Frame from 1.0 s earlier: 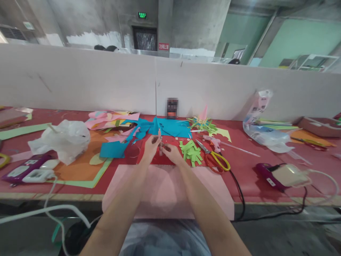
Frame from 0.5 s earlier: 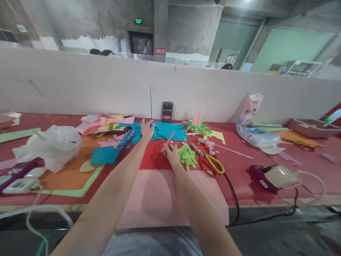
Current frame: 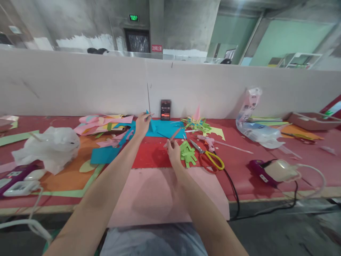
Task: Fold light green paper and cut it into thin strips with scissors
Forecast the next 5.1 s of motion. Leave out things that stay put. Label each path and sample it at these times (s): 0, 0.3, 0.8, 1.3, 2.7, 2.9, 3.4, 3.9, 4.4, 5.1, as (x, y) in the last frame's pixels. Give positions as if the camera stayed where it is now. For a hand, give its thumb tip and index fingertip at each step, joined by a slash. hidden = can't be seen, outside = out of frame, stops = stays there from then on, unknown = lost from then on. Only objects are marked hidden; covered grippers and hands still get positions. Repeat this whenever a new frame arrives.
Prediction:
blue paper cone on a thin stick: (150, 125) (160, 149) (157, 147) (159, 148) (156, 147) (156, 147) (156, 147) (156, 147) (156, 147) (160, 149)
slim pink strip: (174, 135) (178, 136) (178, 137) (178, 137) (178, 137) (177, 135) (180, 141) (133, 131) (129, 143) (121, 146)
left hand: (151, 116)/(154, 115) (160, 139)/(162, 138) (157, 141)/(149, 128) (160, 142)/(157, 134) (167, 144)/(169, 148) (167, 144)/(168, 149) (170, 147)/(170, 148) (135, 140)/(138, 143) (140, 141)/(141, 143) (159, 142)/(157, 142)
right hand: (169, 141)/(168, 145) (173, 140)/(171, 144) (174, 139)/(172, 144) (174, 140)/(172, 145) (174, 141)/(171, 143) (173, 141)/(170, 143) (179, 140)/(170, 142) (177, 140)/(169, 143) (177, 140)/(169, 143) (172, 140)/(169, 147)

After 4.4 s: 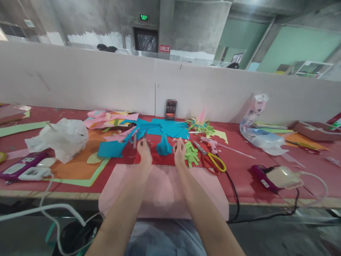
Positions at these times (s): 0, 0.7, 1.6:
slim pink strip: (135, 139) (128, 141) (128, 141)
left hand: (145, 138)/(146, 140) (164, 140)/(162, 140) (167, 145)/(162, 132)
right hand: (181, 140)/(173, 142) (176, 140)/(173, 146) (174, 140)/(174, 145)

